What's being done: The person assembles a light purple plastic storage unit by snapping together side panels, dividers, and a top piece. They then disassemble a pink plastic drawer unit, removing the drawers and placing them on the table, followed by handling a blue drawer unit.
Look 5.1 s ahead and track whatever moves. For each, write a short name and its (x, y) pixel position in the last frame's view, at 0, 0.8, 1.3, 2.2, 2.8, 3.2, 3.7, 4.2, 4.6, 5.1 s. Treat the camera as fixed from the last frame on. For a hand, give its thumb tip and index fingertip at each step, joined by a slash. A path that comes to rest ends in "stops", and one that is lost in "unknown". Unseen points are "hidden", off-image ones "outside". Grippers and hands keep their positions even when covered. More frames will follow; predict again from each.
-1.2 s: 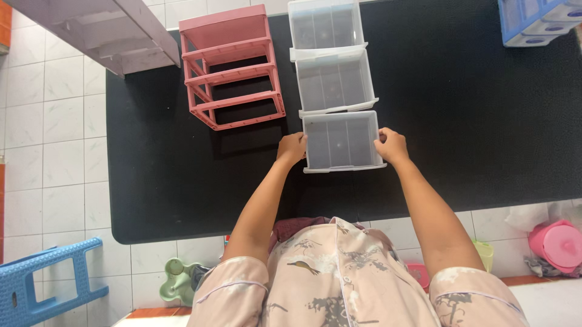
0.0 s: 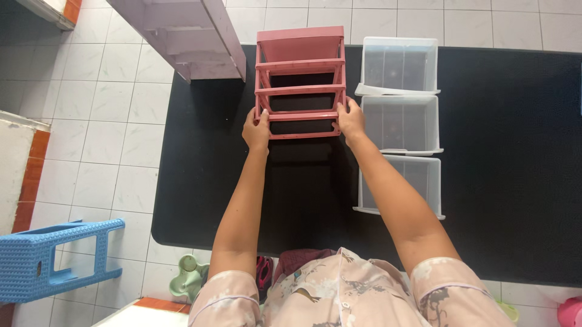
pink plastic drawer frame: (301, 84) (267, 82) stops
blue plastic drawer unit: outside outside outside outside outside outside (496, 93) (413, 120) (407, 120) (417, 120)
small clear drawer with blue handle: hidden hidden hidden outside outside outside outside (453, 86) (435, 85) (441, 85)
left hand: (265, 111)/(259, 108) (300, 103)/(278, 82) (332, 109)/(316, 83) (441, 104)/(427, 77) outside outside (541, 67)/(537, 41) (420, 96)/(413, 81) (407, 101)/(395, 87) (435, 109)/(402, 88)
right hand: (339, 103)/(343, 97) (366, 111)/(382, 92) (379, 115)/(396, 97) (485, 109)/(506, 93) outside outside outside (467, 108)/(481, 88) (450, 111)/(463, 91) (443, 106)/(467, 88)

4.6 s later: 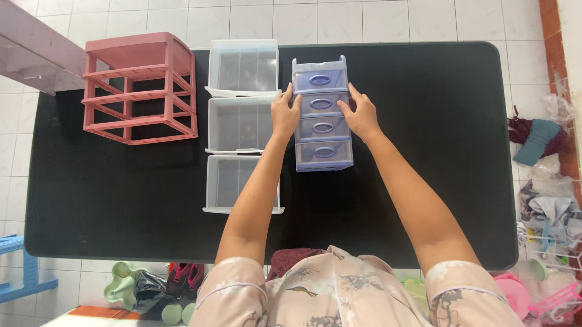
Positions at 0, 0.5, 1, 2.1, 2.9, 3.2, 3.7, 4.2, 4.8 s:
small clear drawer with blue handle: (321, 80) (323, 80) (321, 75) (317, 58) (316, 57) (322, 55) (326, 37) (311, 52) (362, 50)
left hand: (301, 96)/(291, 84) (323, 103)/(291, 85) (317, 102)/(288, 76) (317, 104)/(291, 75) (320, 107)/(292, 76) (318, 108)/(292, 77) (282, 78)/(275, 66) (292, 63)/(296, 50) (322, 77)/(305, 55)
right hand: (338, 104)/(350, 85) (330, 100)/(351, 81) (328, 92)/(352, 64) (329, 61)/(333, 26) (327, 58)/(327, 26) (332, 54)/(335, 21) (349, 27)/(361, 4) (325, 105)/(333, 84) (393, 69)/(390, 65)

